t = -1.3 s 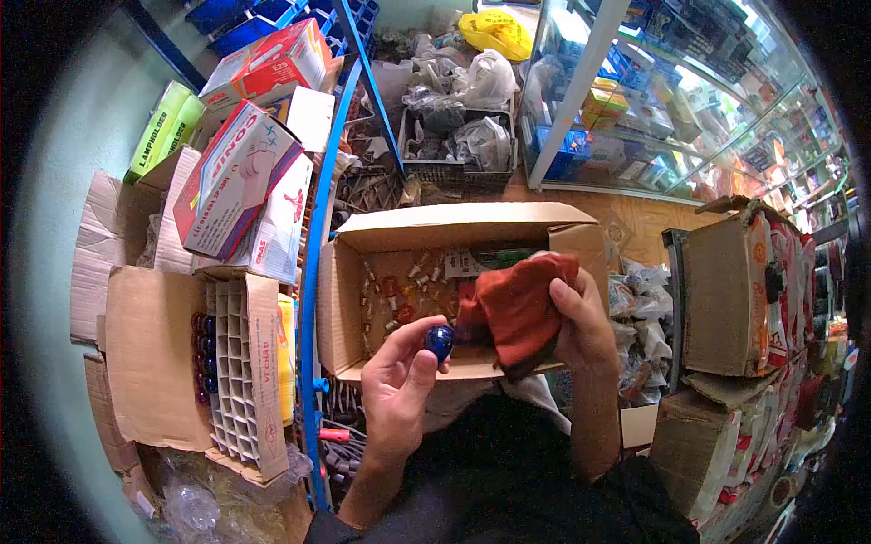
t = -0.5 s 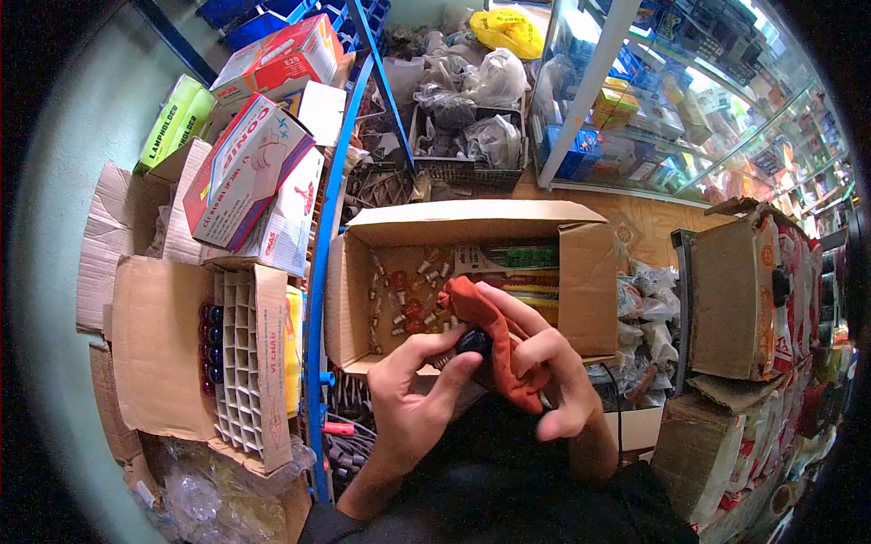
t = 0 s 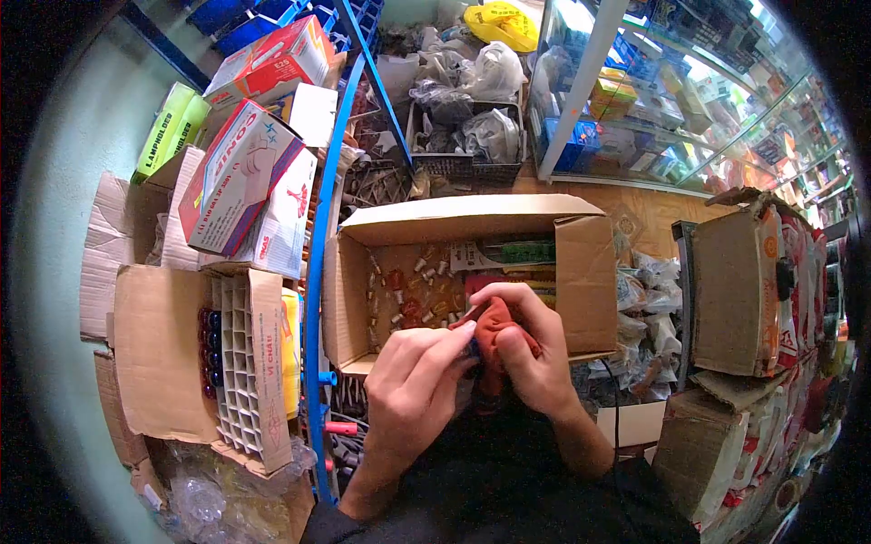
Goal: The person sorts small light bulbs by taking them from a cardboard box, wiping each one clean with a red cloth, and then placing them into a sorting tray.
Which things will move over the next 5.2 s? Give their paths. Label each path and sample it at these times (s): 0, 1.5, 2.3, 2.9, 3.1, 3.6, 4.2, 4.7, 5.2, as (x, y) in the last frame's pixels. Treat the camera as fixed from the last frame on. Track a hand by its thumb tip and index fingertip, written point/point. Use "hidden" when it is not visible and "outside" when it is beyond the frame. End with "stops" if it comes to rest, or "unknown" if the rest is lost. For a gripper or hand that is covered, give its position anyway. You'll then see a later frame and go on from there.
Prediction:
small blue light bulb: (467, 348) (448, 322) (376, 265) outside hidden hidden (418, 173) (459, 318) (472, 314)
left hand: (460, 354)/(464, 324) (445, 332)/(445, 301) (359, 284)/(328, 234) outside unknown
right hand: (479, 343)/(479, 292) (470, 360)/(499, 315) (504, 324)/(512, 309) (481, 335)/(487, 322) (478, 337)/(487, 319) (475, 334)/(483, 317) (522, 299)/(506, 294) (481, 356)/(497, 288) (489, 315)/(493, 296)

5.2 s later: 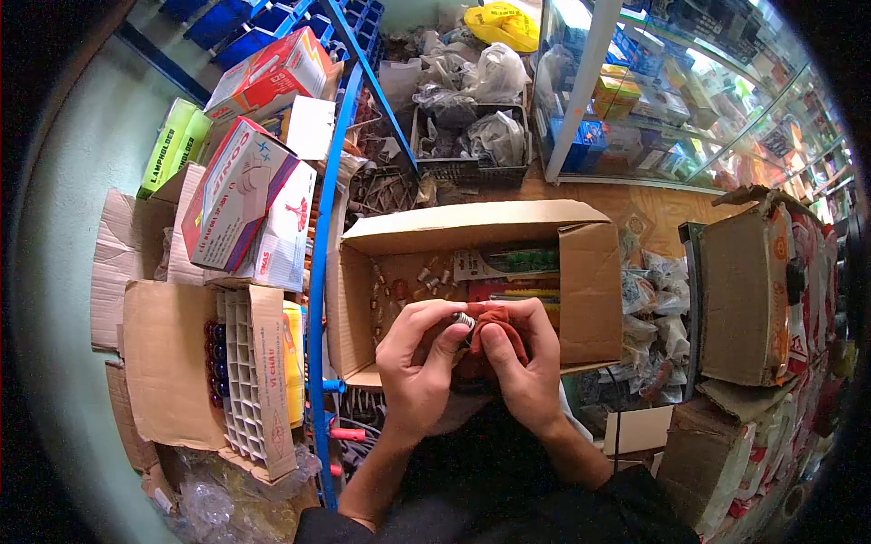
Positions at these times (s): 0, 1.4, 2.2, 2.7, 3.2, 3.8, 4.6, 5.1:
red cloth: (490, 341) (499, 333) (522, 334) (514, 341) (504, 346) (499, 347) (510, 352) (504, 354)
small blue light bulb: (465, 329) (470, 307) (482, 334) (470, 329) (460, 327) (459, 332) (460, 343) (461, 335)
left hand: (463, 324)/(459, 308) (466, 327)/(458, 293) (489, 348)/(482, 313) (470, 337)/(467, 309) (459, 332)/(451, 300) (465, 342)/(461, 311) (469, 356)/(461, 327) (453, 336)/(449, 301)
right hand: (483, 330)/(488, 310) (478, 330)/(491, 299) (504, 319)/(510, 309) (497, 330)/(507, 317) (484, 336)/(495, 320) (481, 344)/(494, 326) (501, 333)/(505, 327) (487, 344)/(502, 328)

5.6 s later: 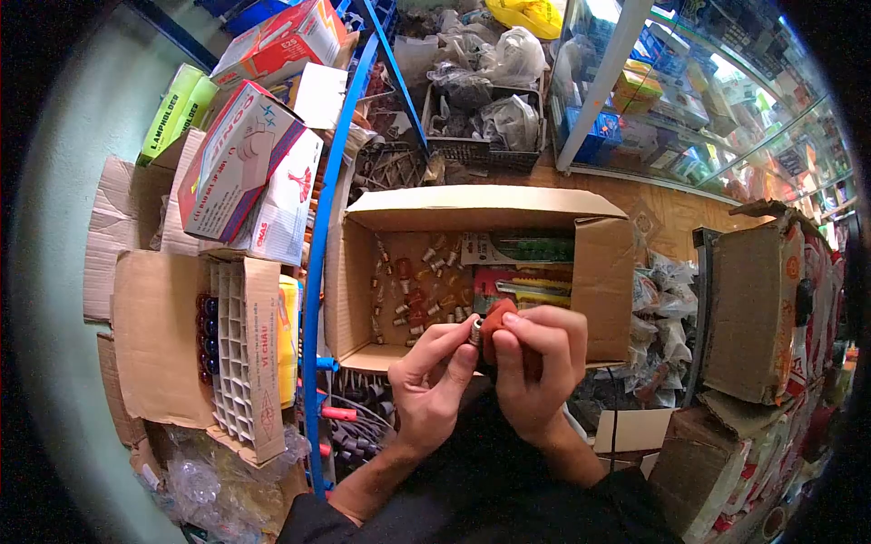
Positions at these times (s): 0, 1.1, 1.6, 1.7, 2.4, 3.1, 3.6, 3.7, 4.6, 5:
red cloth: (501, 336) (510, 350) (514, 346) (506, 346) (524, 345) (541, 342) (530, 346) (522, 350) (504, 360) (495, 359)
small blue light bulb: (475, 336) (471, 341) (454, 333) (450, 328) (445, 323) (407, 331) stops
small blue light bulb: (212, 367) (212, 367) (212, 367) (212, 367) (212, 367) (212, 367) (202, 376) (200, 378) (180, 395) (460, 337)
left hand: (469, 350)/(475, 317) (480, 353)/(477, 338) (471, 347)/(454, 299) (470, 348)/(446, 291) (449, 332)/(430, 287) (401, 332)/(397, 313) (236, 358)/(220, 333) (201, 375)/(189, 362) (177, 411)/(156, 385) (460, 356)/(446, 307)
right hand: (489, 332)/(508, 318) (516, 301)/(508, 300) (485, 331)/(497, 315) (486, 330)/(495, 319) (537, 303)/(532, 302) (545, 303)/(542, 303) (540, 305)/(537, 306) (535, 308)/(532, 309) (512, 318)/(507, 320) (468, 360)/(491, 333)

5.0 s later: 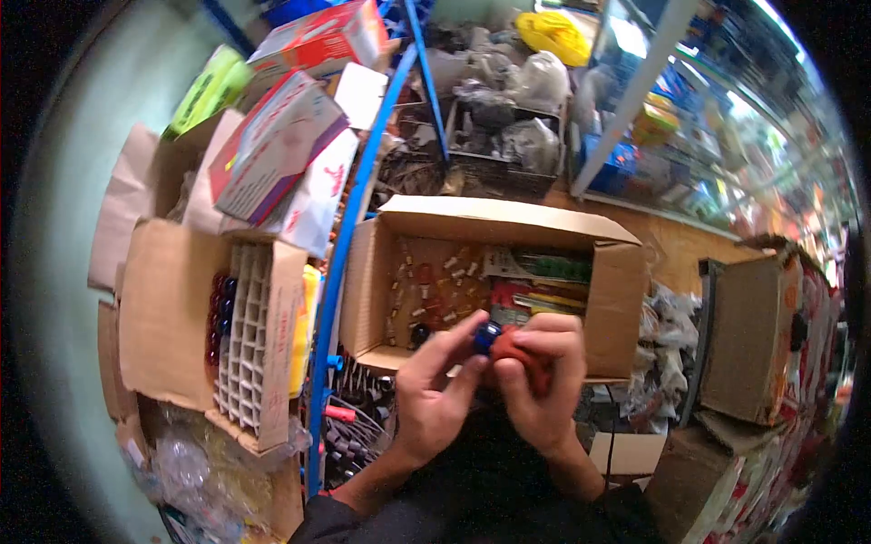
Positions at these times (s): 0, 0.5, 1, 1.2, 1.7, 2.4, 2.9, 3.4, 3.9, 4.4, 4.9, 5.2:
red cloth: (520, 359) (537, 346) (514, 350) (519, 353) (518, 357) (525, 349) (527, 352) (529, 340) (535, 343) (522, 350) (528, 372) (541, 367)
small blue light bulb: (485, 339) (502, 338) (474, 331) (488, 343) (501, 326) (497, 330) (492, 334) (489, 333) (482, 328) (484, 339) (472, 351) (484, 350)
left hand: (485, 356)/(475, 308) (489, 356)/(503, 313) (477, 350)/(472, 319) (484, 357)/(487, 321) (497, 355)/(493, 310) (487, 346)/(494, 311) (488, 344)/(490, 312) (487, 338)/(499, 311) (486, 332)/(486, 310) (494, 346)/(497, 322) (494, 361)/(486, 340) (501, 366)/(500, 342)
right hand: (494, 359)/(519, 334) (514, 336)/(535, 315) (487, 381)/(496, 351) (497, 348)/(512, 320) (512, 331)/(518, 322) (510, 334)/(516, 314) (498, 345)/(507, 321) (505, 347)/(523, 325) (514, 337)/(524, 310) (506, 344)/(515, 326) (509, 365)/(518, 345) (508, 366)/(512, 348)

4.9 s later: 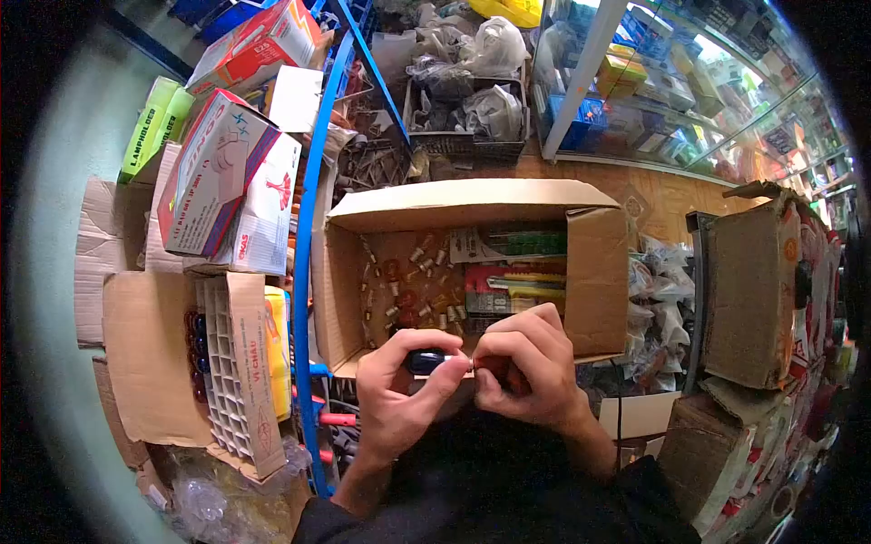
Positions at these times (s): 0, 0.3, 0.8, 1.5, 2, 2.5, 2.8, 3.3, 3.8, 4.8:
red cloth: (504, 373) (518, 364) (510, 360) (524, 362) (517, 351) (519, 350) (515, 353) (511, 352) (529, 327) (513, 336)
small blue light bulb: (434, 362) (445, 361) (453, 360) (467, 353) (465, 334) (474, 339) (464, 327) (471, 325) (486, 339) (471, 324)
left hand: (465, 365)/(453, 343) (473, 369)/(465, 346) (468, 373)/(462, 342) (477, 361)/(471, 337) (475, 355)/(457, 306) (478, 370)/(469, 322) (468, 349)/(459, 310) (479, 353)/(459, 303) (483, 350)/(483, 313) (478, 336)/(476, 299)
right hand: (483, 366)/(487, 346) (483, 367)/(482, 348) (478, 361)/(482, 332) (480, 354)/(498, 328) (478, 350)/(492, 324) (484, 347)/(503, 319) (488, 342)/(499, 325) (482, 341)/(499, 315) (505, 316)/(519, 293) (486, 321)/(502, 298)

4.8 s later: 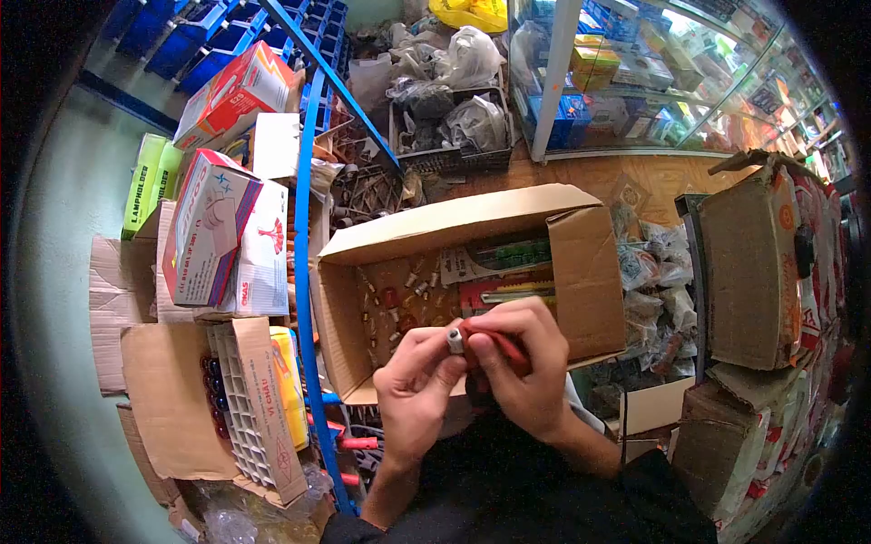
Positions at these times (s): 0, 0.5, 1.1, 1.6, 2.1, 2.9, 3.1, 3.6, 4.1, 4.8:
red cloth: (494, 354) (502, 360) (495, 356) (494, 356) (498, 357) (505, 354) (551, 330) (549, 330) (542, 336) (532, 343)
small blue light bulb: (456, 345) (465, 344) (462, 360) (457, 357) (459, 364) (459, 395) (423, 339) (408, 355) (413, 364) (395, 372)
left hand: (464, 356)/(459, 321) (457, 344)/(446, 310) (465, 373)/(451, 351) (454, 361)/(449, 340) (465, 371)/(458, 353) (457, 397)/(446, 371) (419, 349)/(412, 329) (397, 357)/(397, 343) (402, 364)/(405, 348) (210, 420)/(197, 408)
right hand: (467, 342)/(479, 319) (480, 345)/(487, 323) (474, 375)/(481, 334) (457, 381)/(478, 328) (466, 377)/(476, 334) (482, 349)/(491, 326) (539, 304)/(550, 288) (534, 307)/(542, 291) unknown

